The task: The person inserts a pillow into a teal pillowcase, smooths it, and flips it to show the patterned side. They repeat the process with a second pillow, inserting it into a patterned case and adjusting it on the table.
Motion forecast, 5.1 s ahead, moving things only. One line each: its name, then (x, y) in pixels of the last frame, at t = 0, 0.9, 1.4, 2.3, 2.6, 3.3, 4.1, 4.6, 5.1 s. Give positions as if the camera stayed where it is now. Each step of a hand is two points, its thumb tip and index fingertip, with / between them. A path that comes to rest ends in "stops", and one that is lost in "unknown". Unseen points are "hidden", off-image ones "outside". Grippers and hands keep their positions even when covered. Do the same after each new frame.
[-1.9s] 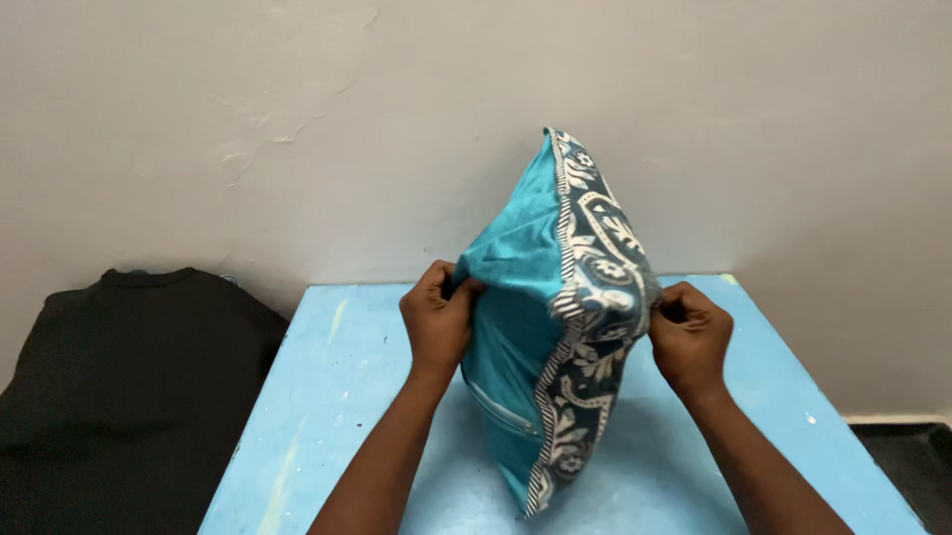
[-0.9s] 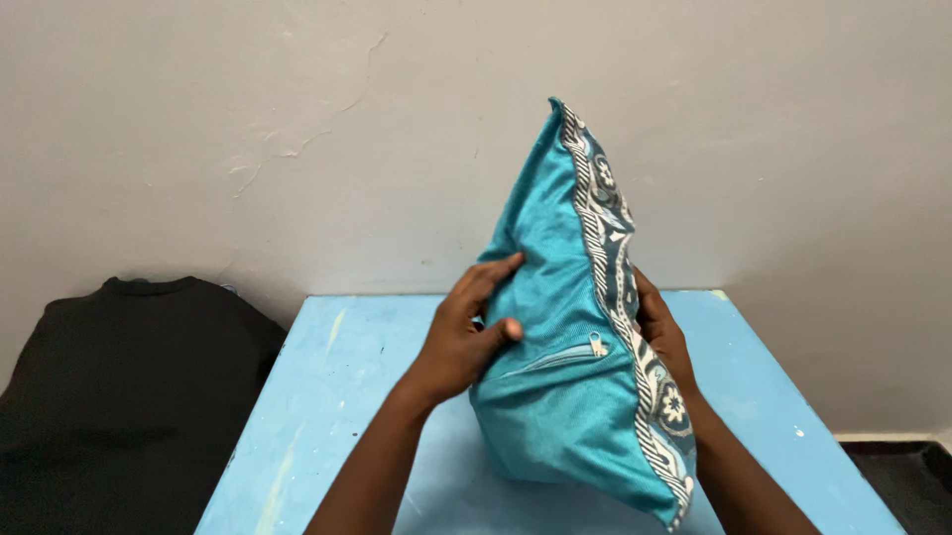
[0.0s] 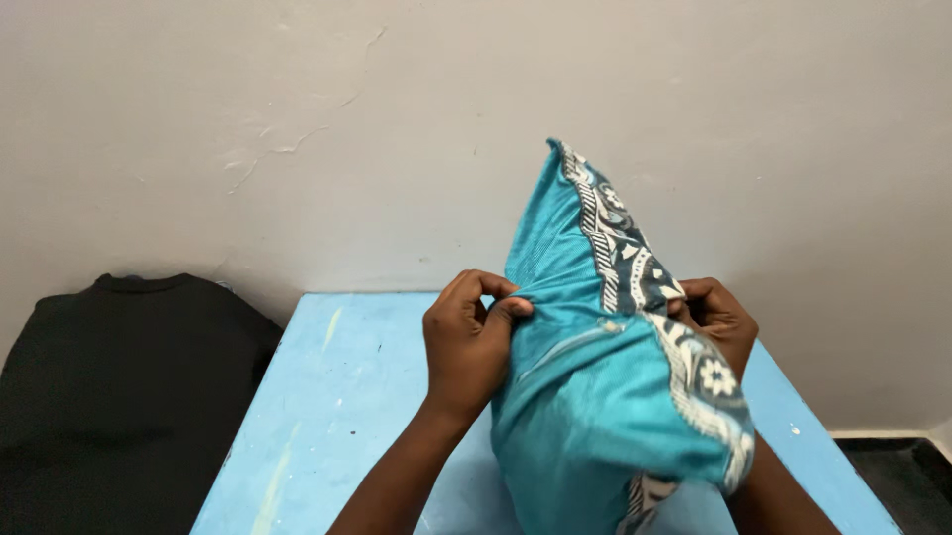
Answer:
teal pillowcase with blue floral front: (602, 357) (404, 422) (486, 397) (528, 411) (521, 410) (520, 422) (503, 407) (515, 426) (524, 409)
left hand: (516, 303)/(505, 308) (345, 333)/(312, 321) (384, 343)/(421, 360) (481, 474)/(524, 337) (494, 466)/(514, 340) (513, 390)/(441, 342) (468, 329)/(447, 304) (484, 385)/(450, 309) (511, 343)/(468, 312)
right hand: (669, 294)/(667, 301) (493, 456)/(485, 373) (546, 342)/(584, 316) (585, 480)/(526, 328) (566, 456)/(522, 337) (559, 394)/(561, 362) (496, 355)/(526, 310) (561, 394)/(598, 316) (551, 376)/(582, 328)

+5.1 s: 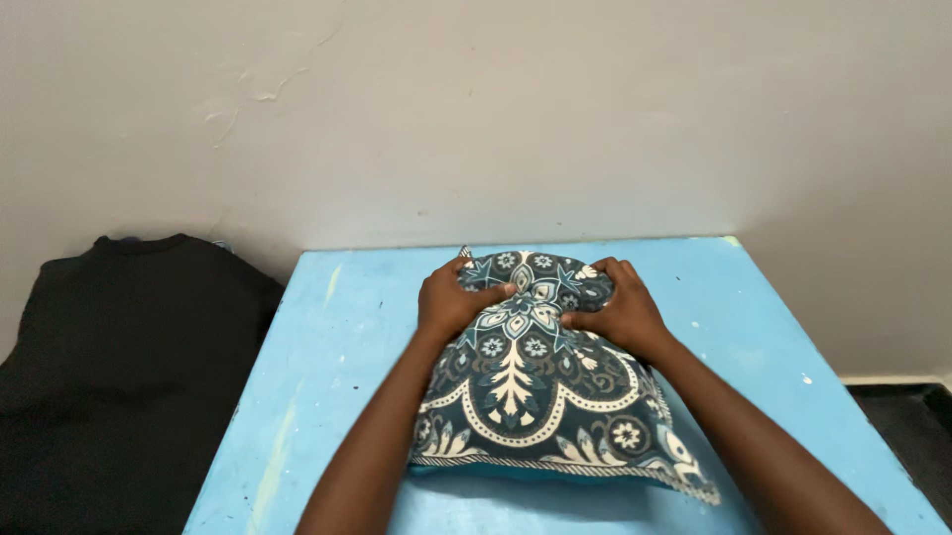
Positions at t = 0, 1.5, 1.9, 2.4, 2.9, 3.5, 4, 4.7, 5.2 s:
teal pillowcase with blue floral front: (533, 361) (571, 379) (553, 400) (553, 393) (544, 341) (550, 378) (572, 369) (934, 391) outside
left hand: (516, 294)/(470, 263) (472, 389)/(431, 409) (490, 403)/(462, 323) (472, 481)/(505, 322) (503, 355)/(493, 311) (491, 371)/(428, 350) (507, 359)/(489, 337) (723, 324)/(730, 234) (791, 307)/(820, 230)
right hand: (561, 326)/(593, 274) (686, 472)/(713, 399) (614, 500)/(625, 381) (641, 473)/(627, 304) (609, 356)/(617, 302) (621, 355)/(650, 314) (644, 358)/(653, 346) outside outside

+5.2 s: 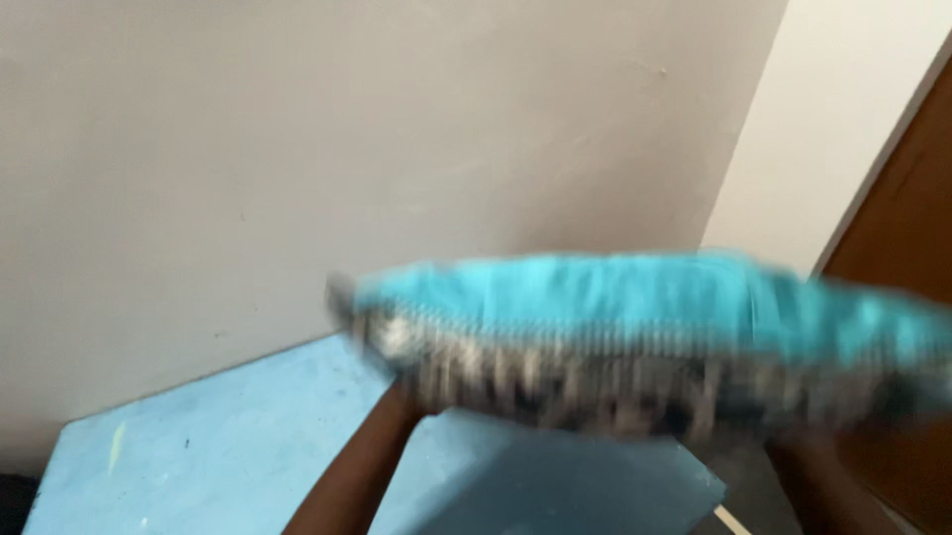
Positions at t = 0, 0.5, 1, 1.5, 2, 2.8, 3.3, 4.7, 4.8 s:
teal pillowcase with blue floral front: (632, 342) (556, 382) (559, 399) (570, 419) (559, 405) (574, 390) (555, 371) (550, 394) (550, 394)
left hand: (487, 331)/(482, 281) (491, 351)/(499, 362) (541, 334)/(528, 303) (580, 412)/(581, 360) (531, 355)/(496, 357) (507, 467)/(537, 346) (507, 386)/(507, 346) (488, 332)/(462, 314) (488, 333)/(460, 313)
right hand: (701, 335)/(715, 312) (639, 357)/(649, 343) (606, 333)/(616, 305) (575, 403)/(581, 358) (640, 422)/(608, 361) (639, 434)/(604, 336) (585, 384)/(594, 341) (577, 368)/(607, 332) (580, 360)/(607, 331)

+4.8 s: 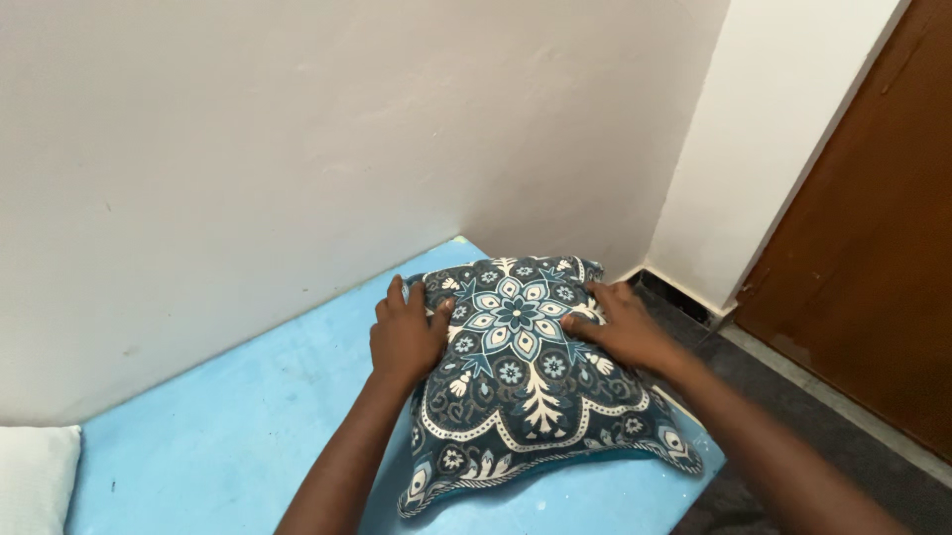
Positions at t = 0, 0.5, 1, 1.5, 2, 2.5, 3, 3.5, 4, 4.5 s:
teal pillowcase with blue floral front: (528, 366) (526, 374) (528, 364) (524, 370) (528, 354) (407, 341) (287, 413) (324, 436) (311, 428) (327, 424)
left hand: (452, 304)/(416, 282) (499, 329)/(411, 287) (492, 346)/(462, 296) (505, 404)/(474, 295) (490, 338)/(408, 323) (306, 376)/(265, 328) (175, 481)/(154, 462) (223, 465)/(228, 449) (439, 388)/(420, 382) (463, 389)/(449, 384)
right hand: (560, 324)/(587, 285) (537, 348)/(571, 280) (561, 341)/(579, 295) (573, 403)/(570, 285) (569, 373)/(583, 280) (537, 296)/(531, 263) (410, 358)/(426, 329) (458, 355)/(453, 354) (447, 390)/(441, 387) (457, 373)/(459, 367)

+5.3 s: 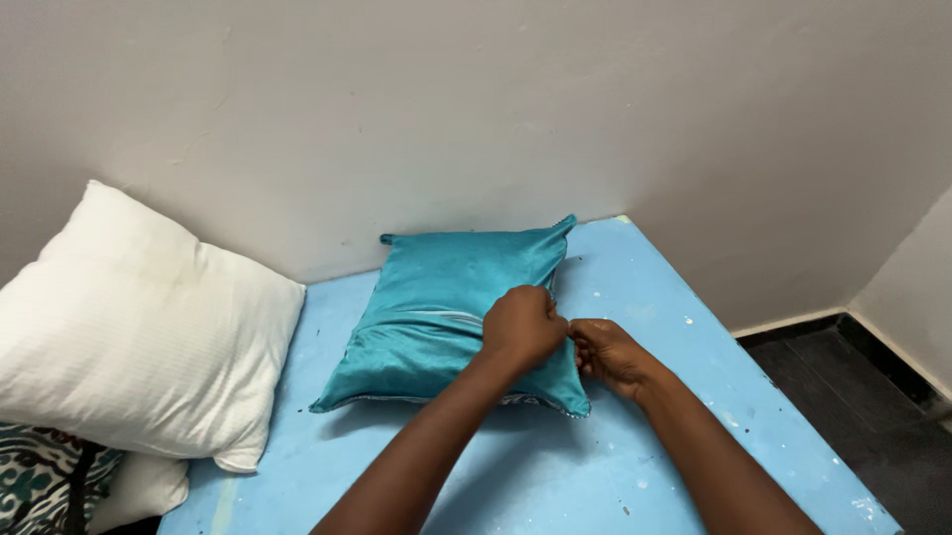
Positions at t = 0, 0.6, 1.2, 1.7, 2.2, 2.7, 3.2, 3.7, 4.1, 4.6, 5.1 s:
teal pillowcase with blue floral front: (461, 320) (470, 317) (454, 318) (449, 310) (449, 315) (448, 308) (423, 342) (439, 291) (450, 309) (440, 305) (445, 334)
green and brown damask pillow: hidden hidden hidden (450, 329) (449, 337) (457, 336) (423, 286) (440, 220) (452, 237) (449, 237) (454, 267)
left hand: (554, 321)/(546, 322) (374, 314)/(366, 324) (350, 364)/(340, 351) (388, 403)/(364, 387) (385, 411)/(364, 380) (386, 396)/(363, 377) (304, 322)/(295, 335) (379, 276)/(357, 261) (387, 315)/(379, 275) (408, 314)/(372, 275) (411, 317)/(378, 277)
right hand: (568, 321)/(570, 343) (585, 322)/(596, 338) (573, 323)/(582, 324) (522, 380)/(533, 344) (555, 407)/(534, 369) (559, 355)/(573, 361) (545, 323)/(560, 309) (517, 289)/(522, 269) (520, 308)/(527, 283) (520, 302)/(527, 276) (503, 306)/(569, 228)

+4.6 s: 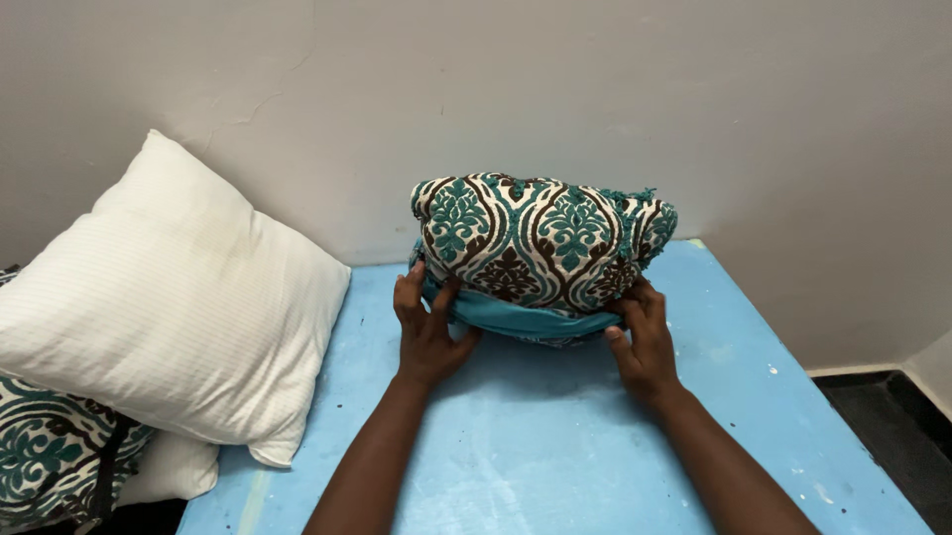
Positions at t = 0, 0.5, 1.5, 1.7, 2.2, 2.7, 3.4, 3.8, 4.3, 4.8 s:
teal pillowcase with blue floral front: (524, 320) (521, 351) (519, 272) (509, 273) (434, 343) (505, 350) (522, 319) (580, 279) (610, 276) (545, 276)
green and brown damask pillow: (538, 245) (536, 278) (516, 345) (506, 334) (572, 317) (651, 283) (742, 241) (784, 239) (805, 247) (743, 309)
left hand: (479, 321)/(454, 276) (474, 322)/(445, 274) (438, 325)/(422, 282) (444, 317)/(424, 286) (428, 260)/(395, 262) (328, 212)/(368, 217) (293, 198)/(305, 231) (444, 277)/(437, 255) (470, 281)/(480, 293) (369, 214)/(372, 219)
right hand: (608, 329)/(616, 300) (592, 331)/(688, 257) (604, 336)/(626, 302) (583, 350)/(599, 323) (548, 412)/(607, 293) (620, 333)/(623, 301) (751, 274)/(725, 269) (787, 256)/(739, 252) (811, 260)/(783, 267) (824, 246)/(784, 257)

